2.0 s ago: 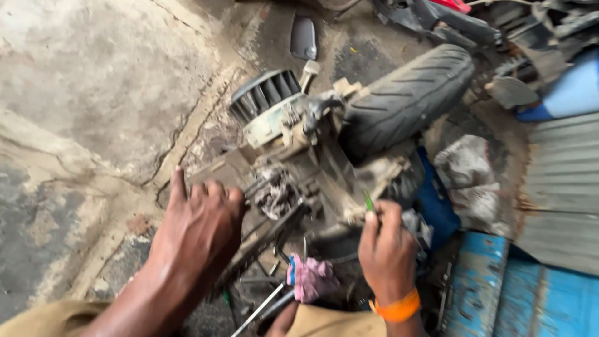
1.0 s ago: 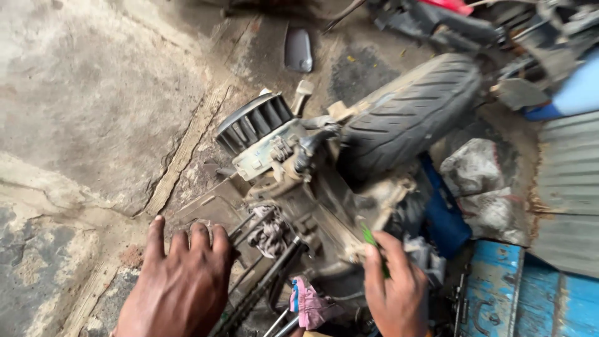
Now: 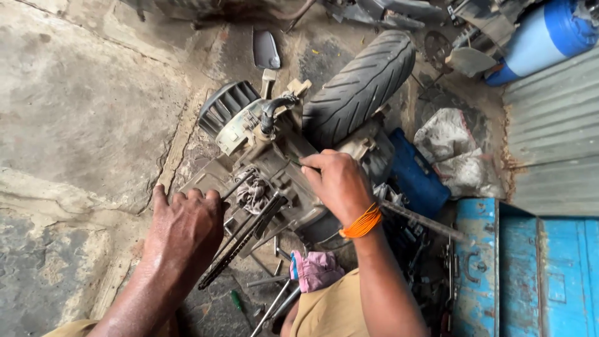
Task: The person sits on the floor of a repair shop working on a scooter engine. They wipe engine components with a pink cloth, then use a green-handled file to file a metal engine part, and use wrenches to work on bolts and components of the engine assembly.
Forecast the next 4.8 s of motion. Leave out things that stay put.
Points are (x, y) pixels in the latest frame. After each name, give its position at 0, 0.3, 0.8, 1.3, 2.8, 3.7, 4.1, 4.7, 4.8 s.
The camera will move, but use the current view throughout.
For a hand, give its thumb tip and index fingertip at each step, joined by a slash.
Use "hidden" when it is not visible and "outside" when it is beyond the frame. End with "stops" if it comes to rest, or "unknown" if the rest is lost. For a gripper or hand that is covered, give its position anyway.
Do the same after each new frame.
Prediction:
green-ended metal file (hacksaw blade): (384, 203) (378, 204) (375, 199) (373, 199) (386, 191) (374, 187) (367, 187) (370, 186) (372, 183)
left hand: (208, 214)/(203, 207) (205, 216)/(202, 207) (211, 210)/(206, 212) (212, 210)/(207, 211) (213, 206)/(205, 212) (213, 208)/(206, 209) (212, 204)/(204, 213) (224, 205)/(206, 216) (224, 205)/(206, 215)
right hand: (301, 164)/(300, 157) (307, 153)/(305, 147) (305, 150)/(303, 149) (304, 149)/(303, 149) (314, 155)/(315, 154) (305, 151)/(305, 151) (301, 149)/(303, 147) (303, 146)/(303, 151) (304, 145)/(304, 150)

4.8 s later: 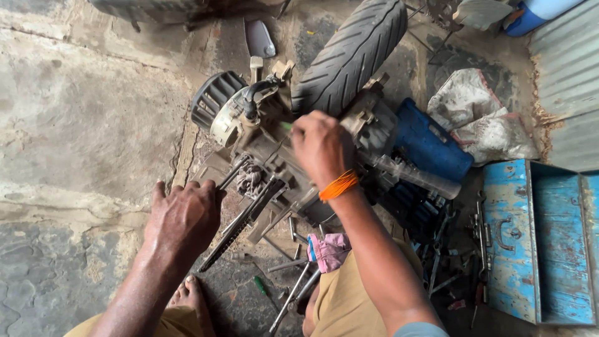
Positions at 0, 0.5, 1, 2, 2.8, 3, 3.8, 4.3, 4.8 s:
green-ended metal file (hacksaw blade): (369, 158) (368, 158) (370, 161) (383, 161) (329, 134) (324, 135) (307, 120) (305, 113) (310, 118)
left hand: (220, 193)/(206, 204) (221, 194)/(207, 202) (220, 194)/(208, 203) (205, 201)/(205, 195) (225, 229)/(219, 213) (227, 229)/(220, 213) (203, 201)/(206, 186) (209, 199)/(206, 197) (210, 198)/(208, 200)
right hand: (295, 126)/(296, 132) (294, 127)/(295, 132) (298, 128)/(298, 134) (325, 122)/(329, 119) (328, 132)/(334, 129) (327, 133)/(331, 130) (317, 120)/(316, 114) (310, 106)/(308, 98) (312, 108)/(309, 99)

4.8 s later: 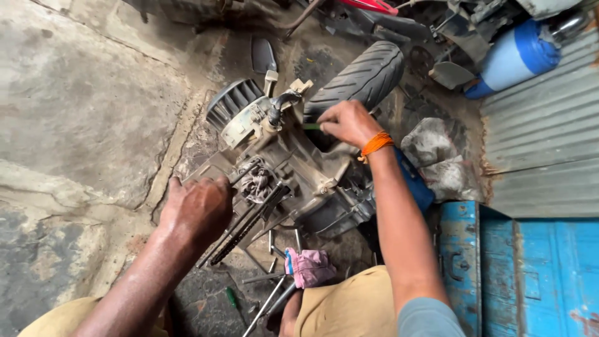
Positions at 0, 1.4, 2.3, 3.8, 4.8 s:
green-ended metal file (hacksaw blade): (316, 126) (382, 127) (366, 173) (342, 78) (353, 70)
right hand: (320, 117)/(317, 110) (322, 126)/(316, 120) (307, 136)/(304, 127) (301, 115)/(301, 109) (298, 109)/(295, 108)

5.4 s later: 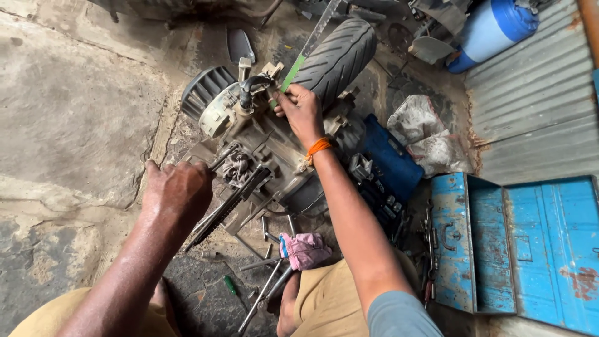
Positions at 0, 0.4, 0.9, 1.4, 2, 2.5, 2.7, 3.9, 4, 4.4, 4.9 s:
green-ended metal file (hacksaw blade): (309, 45) (300, 43) (312, 52) (318, 60) (328, 49) (325, 53) (326, 52) (323, 46) (320, 44) (323, 47) (322, 50)

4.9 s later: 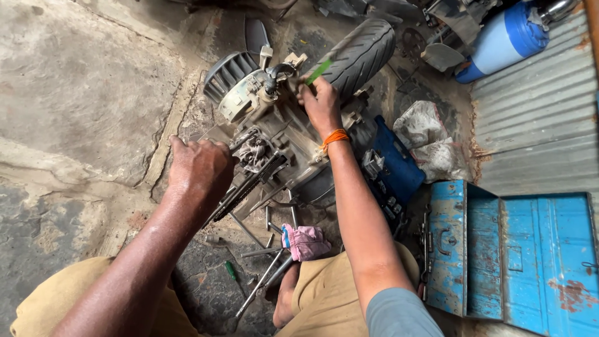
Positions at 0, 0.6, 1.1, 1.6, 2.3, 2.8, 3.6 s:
green-ended metal file (hacksaw blade): (346, 48) (344, 51) (347, 48) (342, 46) (358, 54) stops
right hand: (302, 86)/(298, 84) (302, 87)/(299, 84) (305, 86)/(301, 85) (306, 88)/(302, 88) (311, 93)/(307, 92) (313, 91)/(310, 90) (320, 87)/(317, 86)

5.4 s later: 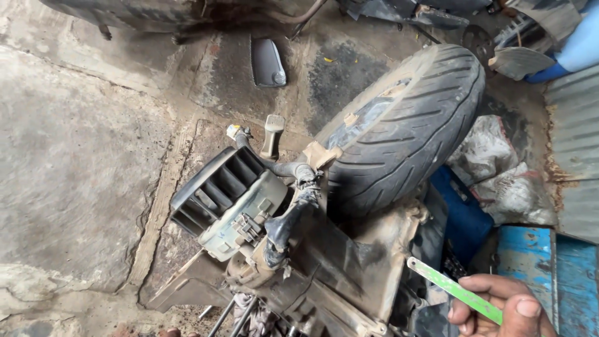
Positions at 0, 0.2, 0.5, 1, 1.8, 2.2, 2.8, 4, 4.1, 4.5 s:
green-ended metal file (hacksaw blade): (479, 304) (468, 300) (457, 301) (465, 334) (423, 267) (422, 268) (444, 239) (466, 229) (462, 252) (478, 265)
right hand: (528, 294)/(473, 283) (519, 301)/(466, 283) (537, 295)/(495, 286) (429, 273)/(432, 244) (339, 214)/(336, 206) (352, 227)/(350, 226) (345, 213)/(344, 213) (376, 215)/(376, 216) (364, 234)/(359, 233) (387, 239)/(386, 238)

